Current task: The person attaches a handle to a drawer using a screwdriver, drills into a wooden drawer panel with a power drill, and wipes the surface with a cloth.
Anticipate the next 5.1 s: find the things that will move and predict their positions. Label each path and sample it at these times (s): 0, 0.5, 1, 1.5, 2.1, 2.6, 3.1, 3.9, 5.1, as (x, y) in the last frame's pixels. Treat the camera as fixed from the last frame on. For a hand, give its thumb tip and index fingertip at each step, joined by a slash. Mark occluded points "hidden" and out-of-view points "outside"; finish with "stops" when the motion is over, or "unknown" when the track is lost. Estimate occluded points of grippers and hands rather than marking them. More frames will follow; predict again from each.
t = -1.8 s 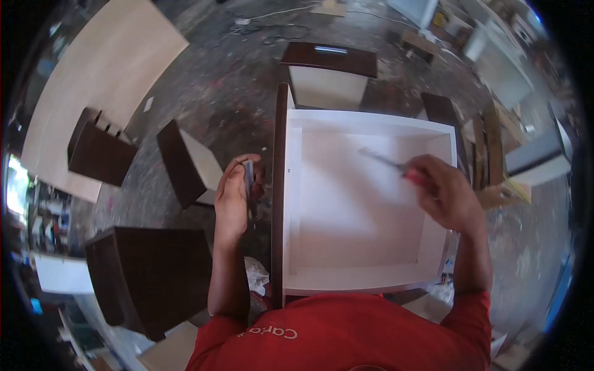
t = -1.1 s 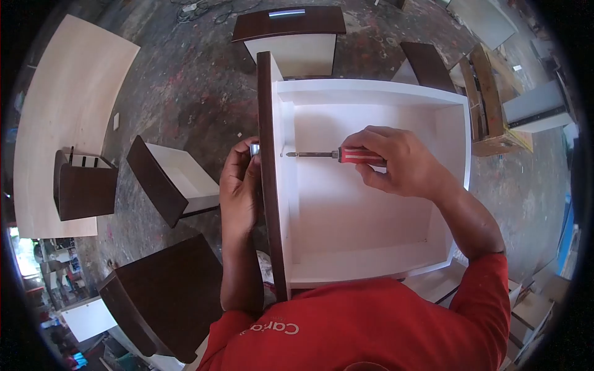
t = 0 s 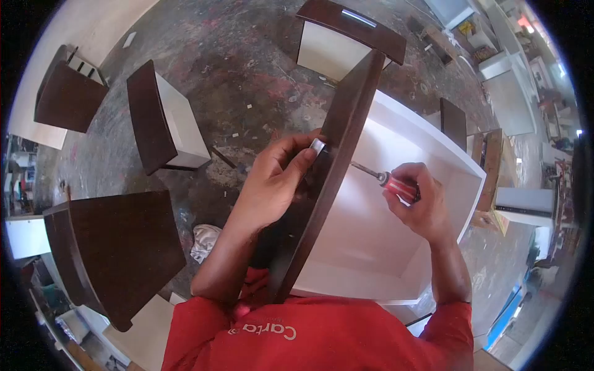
red-handled screwdriver: (386, 180) (385, 179) (385, 179) (383, 176) (381, 183) (382, 180) (382, 176) (382, 179) (348, 254)
silver metal drawer handle: (316, 147) (316, 151) (301, 193) stops
white drawer with dark brown front: (382, 199) (380, 198) (381, 198) (380, 197) (378, 196) (378, 196) (377, 197) (377, 197) (371, 207)
left hand: (309, 152)/(320, 143) (310, 157)/(314, 154) (316, 156)/(313, 155) (314, 160)/(312, 156) (312, 161)/(310, 159) (315, 159)/(312, 159) (314, 159)/(312, 156) (312, 160)/(309, 160) (283, 232)/(285, 218)
right hand: (388, 193)/(399, 173) (384, 192)/(395, 172) (386, 188)/(393, 168) (381, 190)/(391, 164) (379, 189)/(385, 177) (380, 187)/(389, 169) (376, 192)/(389, 164) (379, 190)/(390, 169) (355, 264)/(355, 245)

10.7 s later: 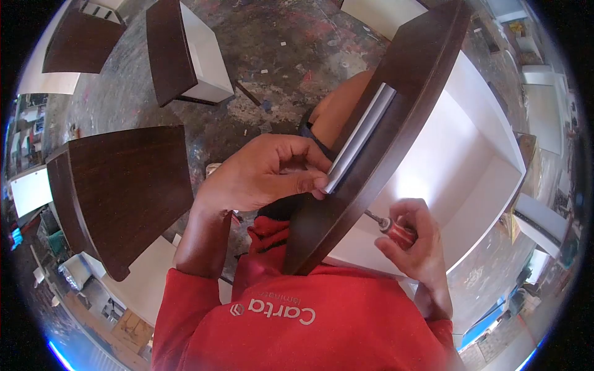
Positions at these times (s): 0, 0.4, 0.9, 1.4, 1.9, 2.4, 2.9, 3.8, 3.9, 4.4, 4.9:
red-handled screwdriver: (389, 227) (393, 224) (417, 233) (414, 242) (409, 240) (415, 237) (416, 238) (415, 242) (416, 246) (413, 245) (412, 242)
white drawer with dark brown front: (427, 167) (436, 156) stops
left hand: (323, 182)/(327, 177) (393, 202)/(400, 161) (386, 233)/(385, 219) (386, 236)/(382, 225) (382, 234)/(377, 225) (385, 236)/(381, 226) stops
right hand: (383, 229)/(389, 214) (401, 216)/(406, 185) (428, 253)/(439, 219) (433, 234)/(415, 223) (438, 241)/(410, 226) (439, 253)/(422, 230) (435, 248)/(420, 225) (416, 260)/(421, 231) (427, 253)/(421, 232) (431, 251)/(411, 234) (432, 229)/(401, 241)

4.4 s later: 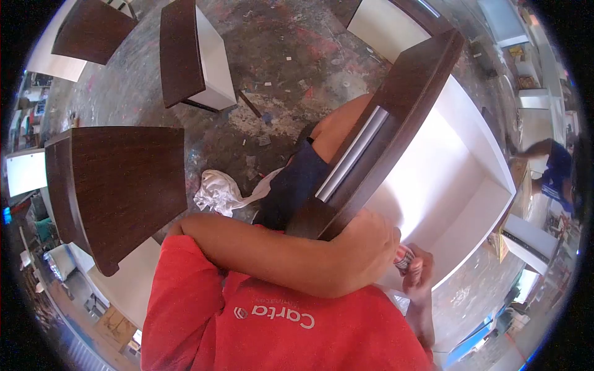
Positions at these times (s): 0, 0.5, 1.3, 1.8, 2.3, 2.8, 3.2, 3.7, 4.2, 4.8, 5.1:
red-handled screwdriver: (402, 257) (401, 255) (406, 251) (406, 251) (406, 251) (405, 264) (406, 251) (406, 255) (408, 246) (395, 237) (388, 232)
left hand: (380, 250)/(377, 238) (378, 250)/(376, 239) (381, 248)/(378, 236) (380, 246)/(376, 234) (382, 249)/(378, 238) (381, 253)/(377, 243) (381, 249)/(377, 238) (380, 250)/(376, 239) (379, 251)/(376, 240) (417, 265)/(452, 224) (408, 194)/(410, 59)
right hand: (419, 263)/(400, 248) (421, 243)/(390, 254) (391, 261)/(414, 233) (392, 263)/(410, 231) (409, 245)/(405, 227) (400, 254)/(390, 245) (389, 249)/(405, 230) (388, 252)/(407, 234) (393, 256)/(399, 230) (396, 258)/(392, 240) (392, 246)/(407, 229)

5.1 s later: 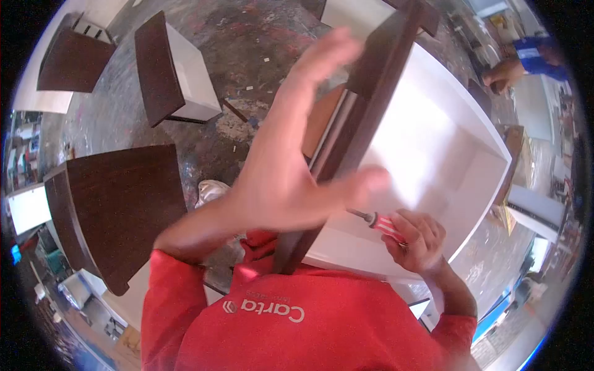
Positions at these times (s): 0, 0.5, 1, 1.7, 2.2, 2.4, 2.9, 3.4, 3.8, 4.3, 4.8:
red-handled screwdriver: (377, 222) (368, 221) (367, 218) (365, 219) (367, 215) (363, 220) (362, 216) (380, 213) (423, 151) (434, 140) (431, 140)
white drawer with dark brown front: (408, 158) (410, 172) (408, 175) (406, 177) (403, 177) (403, 177) (399, 177) (403, 178) (409, 183) (419, 183) (420, 182)
left hand: (373, 183)/(346, 38) (373, 165)/(345, 84) (374, 160)/(346, 88) (371, 160)/(346, 88) (367, 158)/(341, 88) (372, 154)/(345, 87) (364, 153)/(338, 90) (358, 159)/(337, 95) (323, 206)/(358, 122) (336, 190)/(332, 111) (358, 162)/(350, 87)
right hand: (384, 235)/(394, 216) (390, 224)/(381, 221) (377, 236)/(386, 217) (377, 235)/(378, 217) (379, 229)/(389, 213) (374, 237)/(376, 219) (380, 231)/(384, 216) (403, 224)/(394, 211) (436, 172)/(439, 149) (446, 165)/(451, 140) (442, 165)/(449, 140)

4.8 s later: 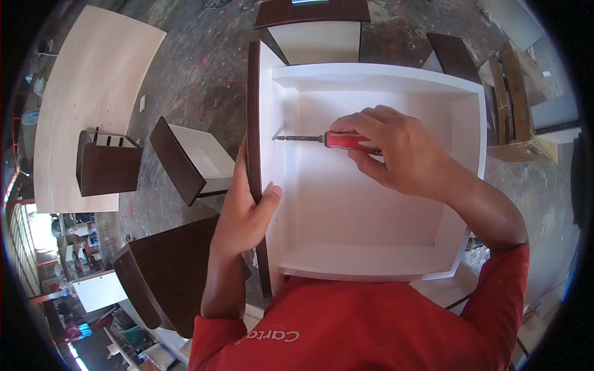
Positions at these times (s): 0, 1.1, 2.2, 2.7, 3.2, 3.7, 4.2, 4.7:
white drawer with dark brown front: (362, 174) (358, 170) (375, 177) (383, 175) (387, 177) (387, 175) (384, 180) (383, 179)
left hand: (276, 187)/(253, 140) (269, 165)/(257, 105) (271, 170)/(260, 102) (270, 178)/(261, 110) (271, 178)/(264, 107) (272, 172)/(264, 107) stops
right hand: (360, 151)/(343, 127) (341, 148)/(346, 128) (343, 148)/(347, 134) (341, 153)/(343, 150) (339, 155)/(344, 142) (346, 166)/(341, 141) (369, 149)/(340, 132) (346, 152)/(344, 140)

